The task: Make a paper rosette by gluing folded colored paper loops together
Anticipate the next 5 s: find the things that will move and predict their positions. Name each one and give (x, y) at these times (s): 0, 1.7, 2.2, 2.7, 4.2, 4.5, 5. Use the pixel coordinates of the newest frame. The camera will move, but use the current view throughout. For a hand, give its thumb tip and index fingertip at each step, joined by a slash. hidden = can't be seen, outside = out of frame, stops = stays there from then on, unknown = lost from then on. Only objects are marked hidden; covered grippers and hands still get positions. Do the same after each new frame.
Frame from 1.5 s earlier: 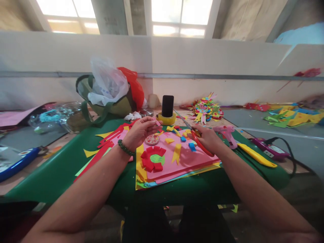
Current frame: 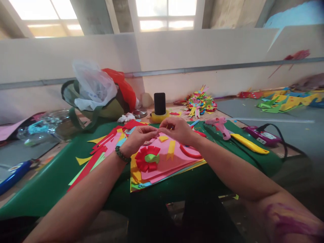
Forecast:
red and yellow handled scissors: (188, 149) (193, 135) (192, 159) (189, 158) (191, 160) (190, 159) (196, 142)
pink paper strip: (158, 132) (150, 132) (153, 136) (154, 134) (154, 137) (154, 137) (152, 130)
left hand: (162, 134)/(159, 135) (153, 134)/(150, 137) (153, 138)/(153, 140) (156, 136)/(153, 140) (157, 141)/(154, 143) (157, 142)/(153, 144) (154, 132)/(152, 138)
right hand: (158, 129)/(162, 129) (192, 142)/(188, 128) (192, 174)/(183, 147) (189, 171)/(182, 148) (189, 174)/(186, 157) (188, 166)/(187, 154) (199, 143)/(196, 136)

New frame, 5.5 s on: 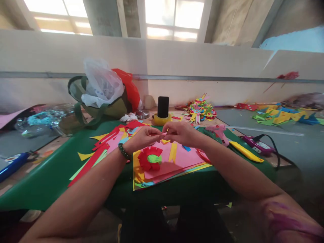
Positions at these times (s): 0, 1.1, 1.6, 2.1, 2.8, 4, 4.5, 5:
pink paper strip: (163, 134) (165, 133) (170, 127) (170, 129) (172, 129) (171, 133) (173, 134) (175, 146)
left hand: (166, 138)/(162, 143) (169, 133)/(162, 137) (173, 136)/(168, 139) (173, 138)/(164, 137) (175, 140)/(166, 140) (175, 140)/(167, 140) (177, 145)/(169, 144) (163, 147)/(174, 144)
right hand: (163, 139)/(162, 135) (163, 139)/(161, 131) (170, 125)/(168, 120) (169, 126)/(169, 118) (168, 128)/(170, 118) (172, 130)/(169, 119) (172, 129)/(171, 118) (173, 141)/(171, 132)

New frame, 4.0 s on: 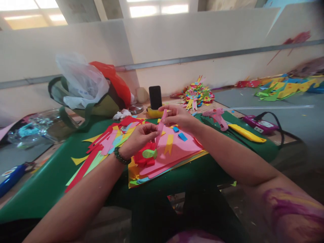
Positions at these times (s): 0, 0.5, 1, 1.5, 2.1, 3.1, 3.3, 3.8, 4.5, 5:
pink paper strip: (161, 126) (163, 127) (170, 138) (170, 140) (170, 137) (170, 137) (171, 137) (171, 137) (160, 135) hidden
left hand: (165, 133)/(159, 133) (167, 138)/(160, 138) (157, 141)/(168, 137) (154, 149)/(172, 147) (165, 149)/(170, 154) unknown
right hand: (162, 122)/(159, 111) (162, 122)/(160, 110) (167, 133)/(165, 124) (170, 136)/(166, 129) (170, 135)/(166, 129) (169, 139)/(169, 131) (170, 135)/(166, 124) (172, 134)/(165, 122) (173, 130)/(176, 129) (212, 120)/(216, 123)

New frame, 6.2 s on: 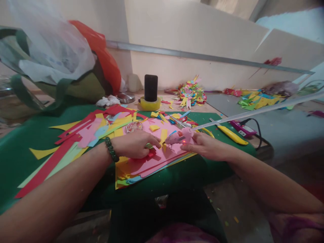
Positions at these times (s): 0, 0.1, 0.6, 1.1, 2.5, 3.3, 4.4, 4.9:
pink paper strip: hidden hidden hidden hidden hidden (151, 114) (162, 137) (163, 134)
pink hot glue gun: (183, 137) (183, 136) (179, 125) (181, 136) (220, 107) (208, 117) stops
left hand: (148, 150)/(161, 152) (147, 150)/(161, 152) (147, 150)/(160, 152) (146, 150)/(159, 153) (148, 150)/(159, 152) (159, 117)/(155, 125) (147, 139)/(155, 141) (149, 140)/(162, 142)
right hand: (177, 146)/(190, 151) (176, 145)/(193, 149) (173, 132)/(184, 137) (176, 144)/(193, 145) (206, 109)/(210, 119) (172, 115)/(174, 109) (164, 125)/(164, 119) (165, 124)/(165, 118)

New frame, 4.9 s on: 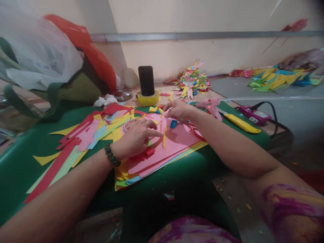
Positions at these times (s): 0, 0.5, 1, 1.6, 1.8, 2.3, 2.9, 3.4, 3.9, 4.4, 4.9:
pink paper strip: (163, 130) (163, 129) (164, 129) (164, 129) (164, 128) (164, 129) (163, 128) (163, 129) (161, 130) (161, 129) (153, 126)
yellow notched paper strip: (165, 136) (165, 136) (165, 136) (165, 136) (165, 136) (165, 136) (164, 135) (165, 132) (164, 132) (163, 132) (156, 128)
left hand: (147, 138)/(162, 138) (148, 139)/(164, 138) (154, 140)/(160, 145) (151, 139)/(160, 145) (152, 139)/(160, 144) (152, 139)/(160, 143) (151, 140)/(161, 141) (150, 140)/(161, 142) (147, 137)/(160, 142) (154, 127)/(156, 119) (158, 121)/(154, 126)
right hand: (164, 118)/(163, 112) (164, 119)/(163, 113) (164, 120)/(163, 114) (165, 121)/(163, 114) (164, 120)/(161, 114) (163, 119)/(161, 109) (163, 128)/(159, 109) (161, 125)/(163, 117) (160, 122)/(164, 119) (157, 115)/(157, 110) (151, 102)/(154, 96)

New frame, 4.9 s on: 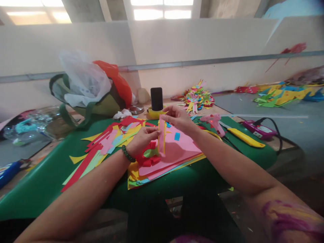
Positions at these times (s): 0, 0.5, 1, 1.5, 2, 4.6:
red and yellow handled scissors: (201, 130) (201, 130) (201, 130) (201, 130) (201, 130) (216, 124)
pink paper strip: (161, 136) (157, 129) (147, 124) (149, 125) (153, 128) (152, 133)
yellow notched paper strip: (164, 138) (159, 130) (147, 127) (149, 128) (153, 131) (152, 136)
left hand: (166, 132)/(163, 136) (161, 126)/(158, 131) (151, 120)/(147, 123) (153, 122)/(152, 123) (158, 125)/(154, 129) (160, 128)/(157, 133)
right hand: (160, 117)/(163, 112) (162, 118)/(163, 107) (224, 133)/(229, 139) (166, 133)/(168, 126) (150, 132)/(153, 122) (210, 135)/(208, 115)

